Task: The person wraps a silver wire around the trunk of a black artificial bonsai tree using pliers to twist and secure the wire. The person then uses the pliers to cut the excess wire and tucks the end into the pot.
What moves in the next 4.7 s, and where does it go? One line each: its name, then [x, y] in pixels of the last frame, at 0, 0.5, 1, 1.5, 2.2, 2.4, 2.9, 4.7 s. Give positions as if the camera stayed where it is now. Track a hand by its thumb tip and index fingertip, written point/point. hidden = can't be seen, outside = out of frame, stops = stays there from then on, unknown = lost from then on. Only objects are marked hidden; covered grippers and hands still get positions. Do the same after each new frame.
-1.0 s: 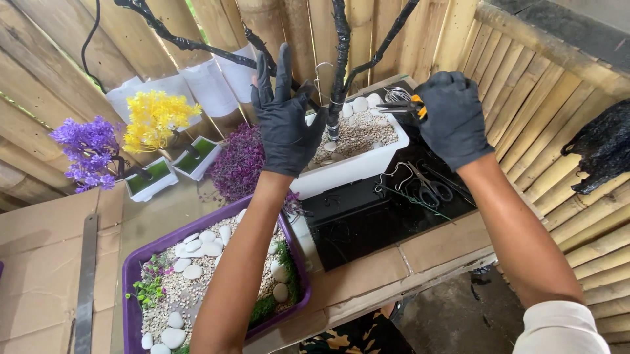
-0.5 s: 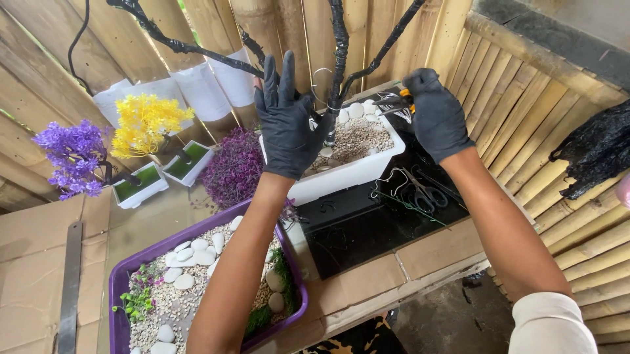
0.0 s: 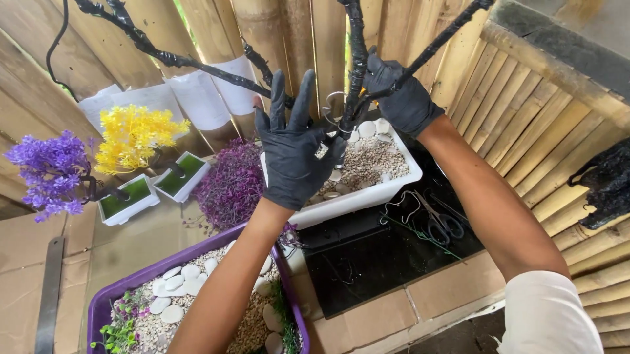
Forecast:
pliers with yellow and black handles: [363, 94] [349, 92] [334, 92] [334, 92] [354, 88] [348, 85] hidden hidden
short piece of silver wire: [336, 111] [336, 111] [348, 109] [352, 111] [366, 112] [358, 109] [347, 111] [347, 112]
left hand: [342, 134]/[339, 131] [343, 128]/[344, 116] [334, 124]/[328, 125] [331, 126]/[327, 119] [340, 129]/[336, 114] [341, 125]/[340, 114] [345, 126]/[349, 104] [347, 126]/[350, 107]
right hand: [365, 78]/[359, 63] [342, 100]/[339, 71] [339, 99]/[323, 75] [333, 104]/[316, 72] [349, 78]/[347, 62] [347, 77]/[342, 59] [340, 98]/[333, 77] [337, 82]/[354, 85]

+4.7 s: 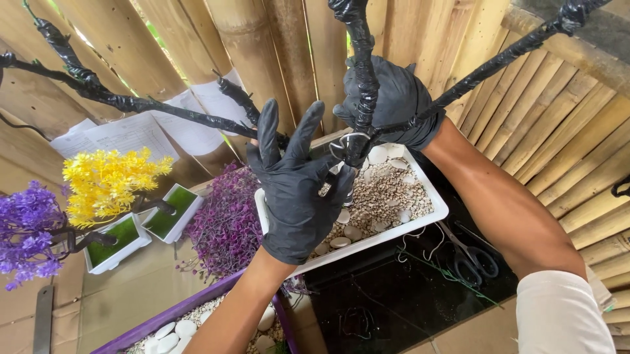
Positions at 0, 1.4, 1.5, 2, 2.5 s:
pliers with yellow and black handles: hidden [414, 138] [432, 157] [378, 317] outside
left hand: [350, 167]/[353, 145] [355, 164]/[350, 166] [357, 162]/[350, 162] [358, 154]/[338, 177] [349, 172]/[335, 179]
right hand: [336, 105]/[357, 106] [422, 134]/[418, 135] [431, 161]/[437, 157] [363, 328]/[377, 305] [403, 247]/[417, 212]

